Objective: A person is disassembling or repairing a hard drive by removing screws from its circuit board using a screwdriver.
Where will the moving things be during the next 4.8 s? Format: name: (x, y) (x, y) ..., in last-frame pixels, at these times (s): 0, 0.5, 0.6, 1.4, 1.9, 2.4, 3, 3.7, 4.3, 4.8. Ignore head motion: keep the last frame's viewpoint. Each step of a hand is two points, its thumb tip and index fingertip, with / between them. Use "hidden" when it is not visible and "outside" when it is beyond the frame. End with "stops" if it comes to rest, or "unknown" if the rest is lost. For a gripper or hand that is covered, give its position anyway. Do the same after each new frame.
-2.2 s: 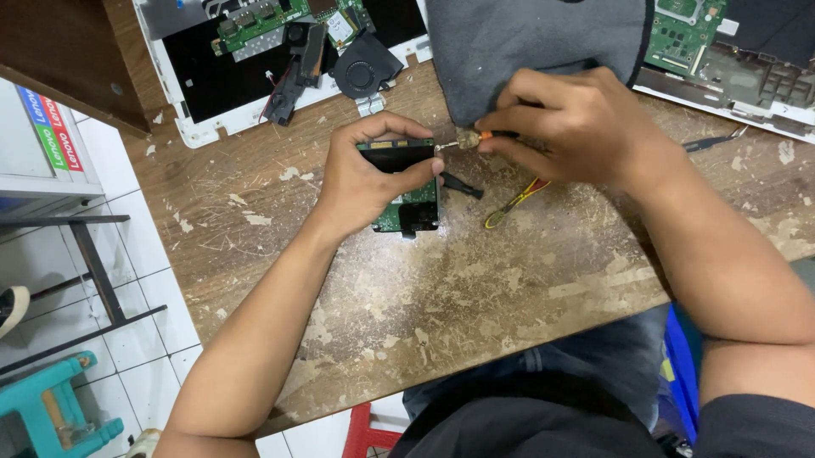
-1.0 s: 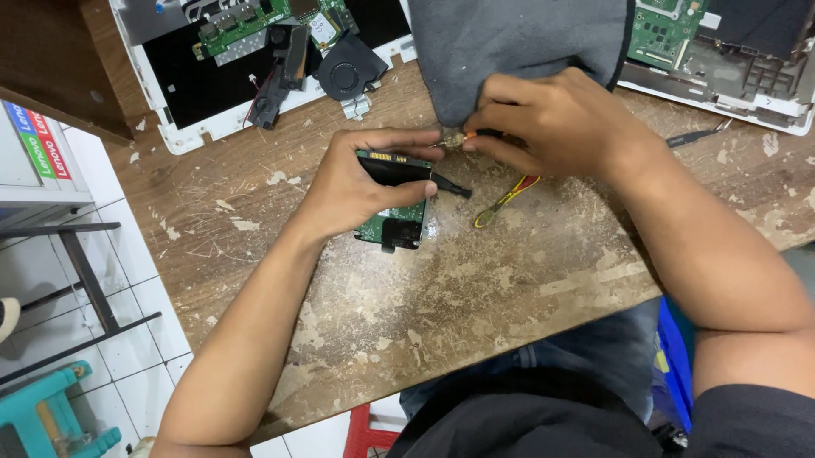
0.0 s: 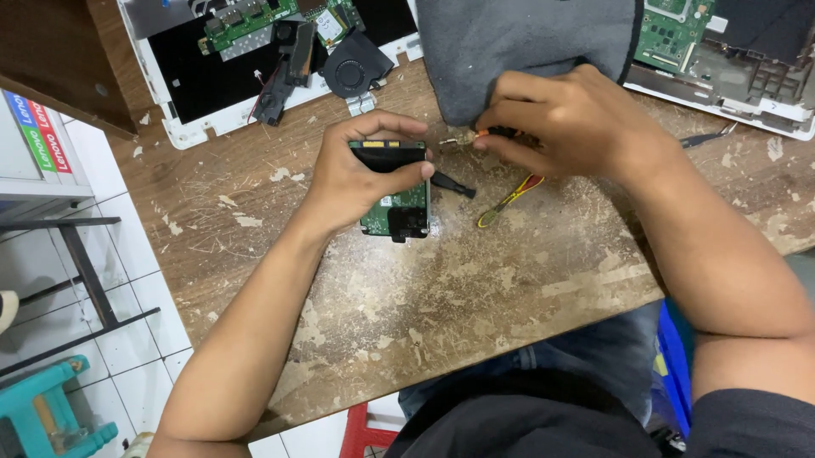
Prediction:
hard drive with green circuit board: (392, 188) (383, 168) (382, 168) (392, 151) (375, 141) (367, 144) (366, 139) stops
orange and black screwdriver: (486, 134) (488, 158) (475, 164) (467, 128) (466, 138) (463, 157) (479, 162) (479, 161) (468, 169) (465, 164)
left hand: (434, 174)/(427, 133) (409, 136)/(391, 112) (411, 133)/(391, 107) (352, 119)/(379, 84) (418, 160)/(414, 115) (421, 157)/(400, 121) (420, 152)/(394, 121) (423, 153)/(391, 120) (417, 149)/(384, 119) (418, 145)/(362, 113)
right hand: (478, 138)/(490, 126) (461, 202)/(469, 170) (443, 197)/(463, 183) (439, 168)/(454, 174) (432, 168)/(445, 170) (433, 182)/(449, 166) (486, 177)/(471, 154) (483, 175)/(466, 156) (464, 182)/(440, 166) (465, 172)/(461, 154)

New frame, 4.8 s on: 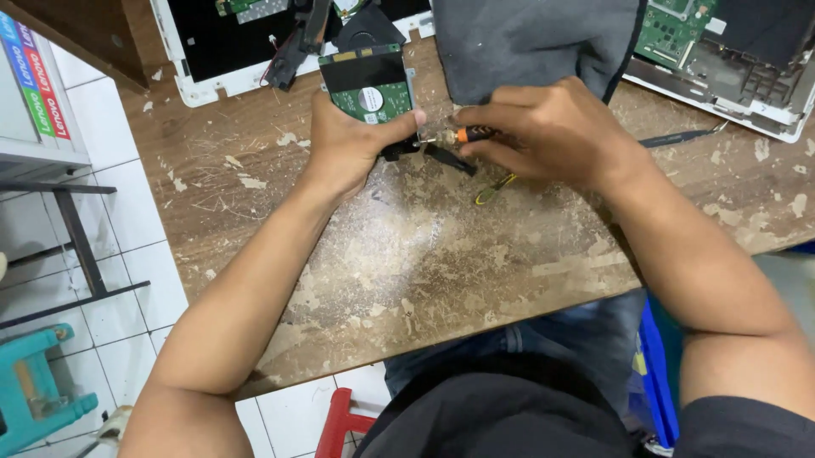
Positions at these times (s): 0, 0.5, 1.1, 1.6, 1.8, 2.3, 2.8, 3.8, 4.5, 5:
hard drive with green circuit board: (371, 102) (376, 114) (384, 127) (388, 137) stops
orange and black screwdriver: (467, 135) (479, 139) (492, 137) (490, 144) (488, 148) (486, 150) (490, 150) stops
left hand: (423, 113)/(371, 81) (434, 124)/(394, 89) (448, 125)/(410, 117) (448, 138)/(409, 128) (448, 143)/(408, 129) (447, 141)/(404, 130) (446, 142)/(405, 129) (441, 142)/(404, 129) (450, 148)/(414, 130) (452, 147)/(416, 131)
right hand: (467, 143)/(463, 125) (475, 157)/(491, 132) (482, 156)/(495, 135) (486, 162)/(499, 137) (487, 153)/(499, 142) (485, 155)/(498, 147) (491, 156)/(507, 146) (486, 163)/(496, 139) stops

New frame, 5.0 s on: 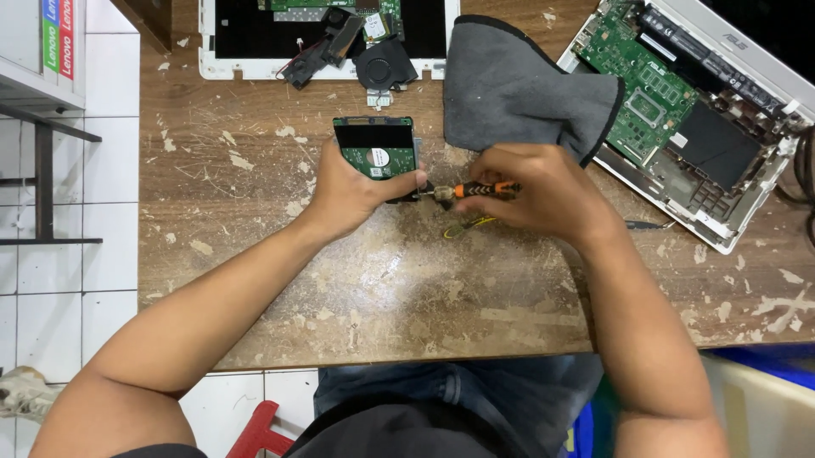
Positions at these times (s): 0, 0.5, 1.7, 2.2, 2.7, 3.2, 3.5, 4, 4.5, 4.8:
left hand: (429, 177)/(401, 155) (427, 176)/(399, 154) (417, 167)/(390, 150) (416, 167)/(395, 148) (410, 168)/(390, 152) (408, 169)/(387, 153) (418, 175)/(390, 154) (419, 177)/(388, 155) (418, 187)/(391, 165) (422, 183)/(395, 161)

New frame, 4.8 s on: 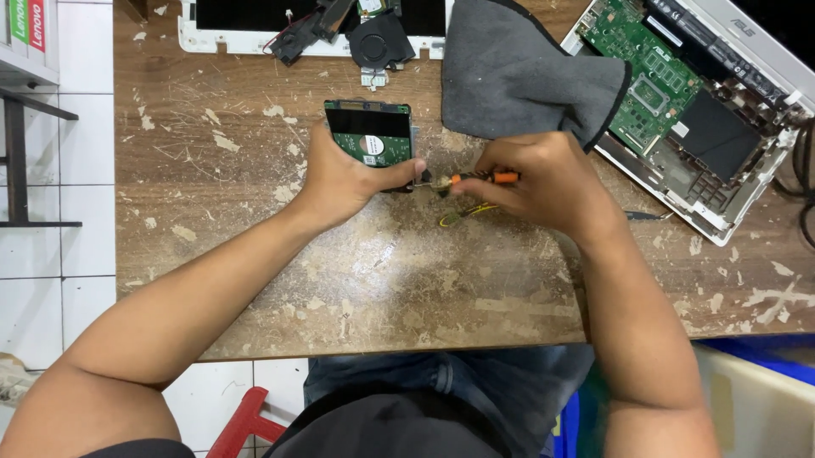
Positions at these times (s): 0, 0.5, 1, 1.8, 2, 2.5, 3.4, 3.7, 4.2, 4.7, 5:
hard drive with green circuit board: (372, 144) (367, 142) (369, 144) (364, 138) (368, 138) (365, 140) (362, 135) (347, 127) (345, 125) (346, 131) (358, 130)
orange and black screwdriver: (463, 181) (462, 178) (465, 181) (458, 171) (459, 173) (456, 175) (458, 171) (453, 164) (449, 166) (451, 168) (458, 167)
left hand: (420, 169)/(391, 145) (416, 165)/(385, 140) (415, 165)/(387, 143) (413, 162)/(384, 140) (412, 165)/(382, 141) (413, 165)/(383, 145) (409, 159)/(377, 141) (416, 148)/(381, 122) (404, 136)/(381, 121) (404, 140)/(370, 131) (396, 143)/(359, 134)
right hand: (457, 188)/(477, 181) (452, 180)/(473, 183) (455, 185)/(485, 180) (449, 182)/(464, 164) (455, 179)/(468, 171) (453, 182)/(461, 174) (450, 185)/(457, 171) (447, 175)/(451, 161) (445, 175)/(450, 161) (439, 179)/(442, 162) (449, 180)/(454, 165)

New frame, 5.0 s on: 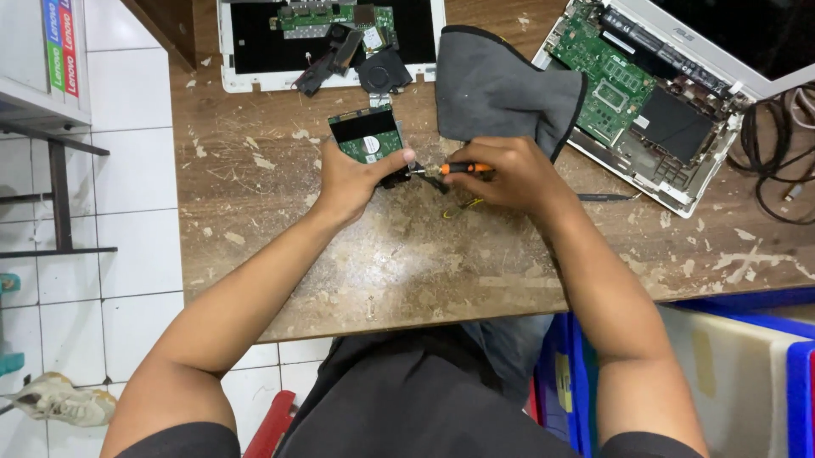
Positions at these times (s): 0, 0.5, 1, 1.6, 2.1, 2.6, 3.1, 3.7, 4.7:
hard drive with green circuit board: (371, 145) (378, 146) (388, 149) (379, 149) (382, 151) (381, 153) stops
left hand: (401, 153)/(371, 148) (400, 155)/(382, 136) (405, 167)/(409, 127) (407, 161)/(407, 135) (406, 165)/(422, 127) (399, 165)/(423, 134) (391, 166)/(417, 147) stops

